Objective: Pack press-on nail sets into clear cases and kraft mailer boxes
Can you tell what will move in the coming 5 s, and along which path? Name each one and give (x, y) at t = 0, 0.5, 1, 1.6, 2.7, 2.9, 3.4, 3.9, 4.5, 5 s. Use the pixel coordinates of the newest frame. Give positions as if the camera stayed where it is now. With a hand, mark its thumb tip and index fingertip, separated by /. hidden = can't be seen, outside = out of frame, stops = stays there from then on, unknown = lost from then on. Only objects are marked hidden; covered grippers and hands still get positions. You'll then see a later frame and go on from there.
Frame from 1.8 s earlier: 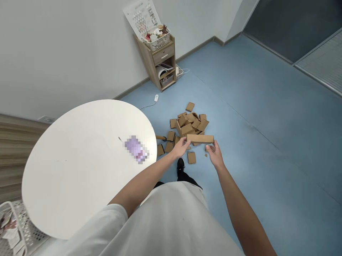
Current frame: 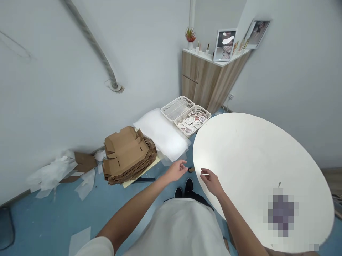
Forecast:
press-on nail card: hidden hidden hidden hidden (194, 114) (194, 114) (192, 116) (186, 134) (206, 163) (227, 186)
left hand: (188, 169)/(187, 164) (182, 152)/(182, 149) (173, 142)/(174, 138) (179, 129)/(179, 127) (194, 119)/(194, 115) (194, 118)/(194, 115) (189, 120)/(187, 116) (182, 133)/(183, 132) (203, 158)/(204, 157) (232, 177)/(231, 172)
right hand: (202, 176)/(201, 170) (196, 155)/(195, 151) (191, 141)/(191, 137) (195, 127)/(194, 125) (194, 117)/(194, 117) (194, 117)/(194, 117) (193, 120)/(192, 119) (186, 141)/(186, 138) (212, 170)/(219, 164) (234, 189)/(233, 187)

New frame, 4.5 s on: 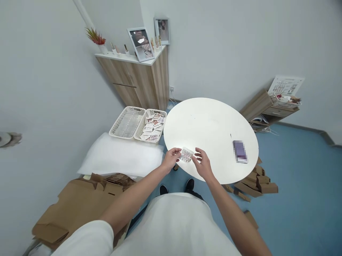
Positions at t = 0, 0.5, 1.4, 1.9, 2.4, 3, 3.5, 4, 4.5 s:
press-on nail card: (186, 155) (209, 161) (197, 154) (182, 147) (177, 145) (176, 145) (174, 141) (173, 139) (173, 137)
left hand: (182, 153)/(182, 152) (209, 152)/(205, 149) (194, 152)/(193, 149) (179, 148)/(177, 150) (174, 149)/(173, 146) (174, 153)/(173, 146) (173, 153)/(173, 145) (171, 151)/(171, 142) (172, 149)/(171, 141)
right hand: (194, 157)/(195, 149) (214, 159)/(213, 158) (200, 155)/(198, 151) (186, 148)/(188, 144) (178, 149)/(180, 145) (178, 153)/(180, 145) (176, 154)/(175, 146) (174, 151)/(174, 144) (173, 149)/(174, 143)

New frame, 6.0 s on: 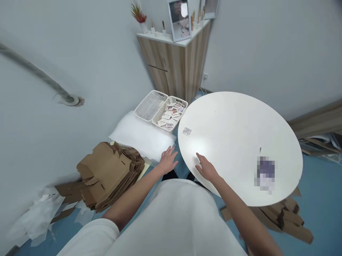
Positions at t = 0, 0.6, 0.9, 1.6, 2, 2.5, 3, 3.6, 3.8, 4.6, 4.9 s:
clear hinged plastic case: hidden hidden hidden hidden hidden (158, 103) (149, 109) (157, 142) (176, 153) (235, 167) (237, 165)
left hand: (177, 162)/(178, 154) (149, 152)/(152, 143) (143, 143)/(146, 135) (152, 113)/(153, 109) (157, 112)/(156, 106) (157, 111)/(154, 105) (146, 113)/(145, 109) (152, 141)/(157, 137) (170, 150)/(176, 146) (228, 171)/(227, 163) (237, 169)/(234, 162)
right hand: (198, 166)/(197, 153) (172, 148)/(170, 141) (165, 138)/(164, 133) (160, 107)/(159, 104) (159, 107)/(159, 106) (158, 105)/(158, 104) (151, 104)/(152, 104) (162, 147)/(165, 143) (184, 156)/(185, 152) (241, 170)/(240, 167) (236, 170)/(236, 165)

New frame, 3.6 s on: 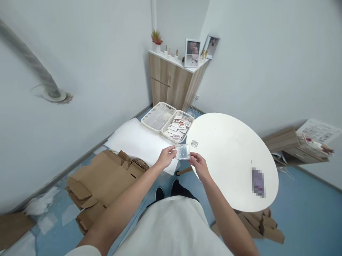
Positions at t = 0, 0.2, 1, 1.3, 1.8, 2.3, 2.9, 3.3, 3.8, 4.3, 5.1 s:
clear hinged plastic case: (182, 151) (200, 163) (244, 175) (245, 173) (240, 172) (241, 173) (242, 174) (245, 176) (243, 175) (244, 174) (229, 172)
left hand: (178, 151)/(179, 147) (197, 160)/(198, 156) (244, 178)/(240, 172) (250, 176)/(244, 171) (242, 169)/(236, 166) (239, 180)/(239, 165) (243, 182)/(241, 166) (245, 184)/(243, 168) (238, 176)/(235, 167) (235, 179)/(233, 174) (223, 177)/(221, 172)
right hand: (192, 156)/(189, 153) (212, 165)/(209, 162) (252, 177)/(248, 176) (249, 178)/(247, 174) (250, 179)/(249, 177) (248, 182)/(248, 174) (247, 185)/(248, 176) (249, 186)/(250, 178) (250, 184)/(250, 174) (259, 169)/(246, 171) (234, 181)/(234, 177)

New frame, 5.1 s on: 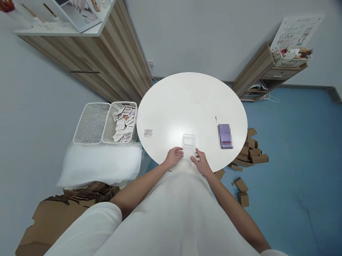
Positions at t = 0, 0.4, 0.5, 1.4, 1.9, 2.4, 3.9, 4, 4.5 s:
press-on nail card: (149, 132) (149, 132) (149, 132) (149, 132) (149, 132) (149, 132) (151, 136) (154, 137) (180, 144)
clear hinged plastic case: (189, 147) (188, 147) (188, 146) (190, 139) stops
left hand: (184, 156)/(183, 150) (184, 156)/(183, 150) (184, 156)/(182, 150) (185, 151)/(183, 145) (176, 157)/(175, 154) (160, 149)/(160, 144) (149, 141)/(148, 131) (152, 142)/(150, 132) (176, 149)/(177, 138)
right hand: (191, 157)/(196, 148) (190, 156)/(194, 149) (190, 156)/(194, 149) (195, 151)/(195, 146) (196, 155)/(196, 150) (180, 149)/(179, 148) (155, 141)/(156, 131) (157, 142)/(159, 131) (184, 150)/(184, 138)

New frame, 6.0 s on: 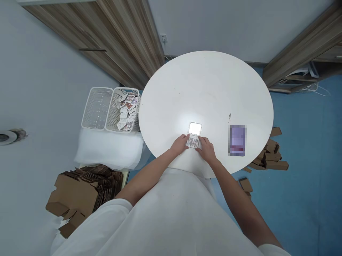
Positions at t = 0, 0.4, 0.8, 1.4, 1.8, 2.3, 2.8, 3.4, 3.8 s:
press-on nail card: (193, 141) (193, 141) (193, 142) (186, 151) (168, 164) (157, 177) (154, 179) (158, 175) (170, 169)
clear hinged plastic case: (194, 135) (194, 135) (194, 136) (187, 144) (171, 156) (161, 169) (160, 172) (161, 172) (172, 167)
left hand: (187, 148)/(191, 136) (187, 148)/(191, 136) (188, 149)/(188, 134) (182, 148)/(181, 145) (164, 156)/(167, 153) (152, 170)/(159, 162) (150, 172)/(158, 163) (153, 168)/(160, 162) (163, 164)/(170, 159)
right hand: (197, 148)/(198, 137) (197, 148)/(198, 137) (197, 149)/(199, 136) (191, 155)/(193, 143) (175, 168)/(180, 154) (171, 173)/(172, 163) (166, 175)/(170, 164) (171, 176)/(174, 164) (178, 177)/(183, 165)

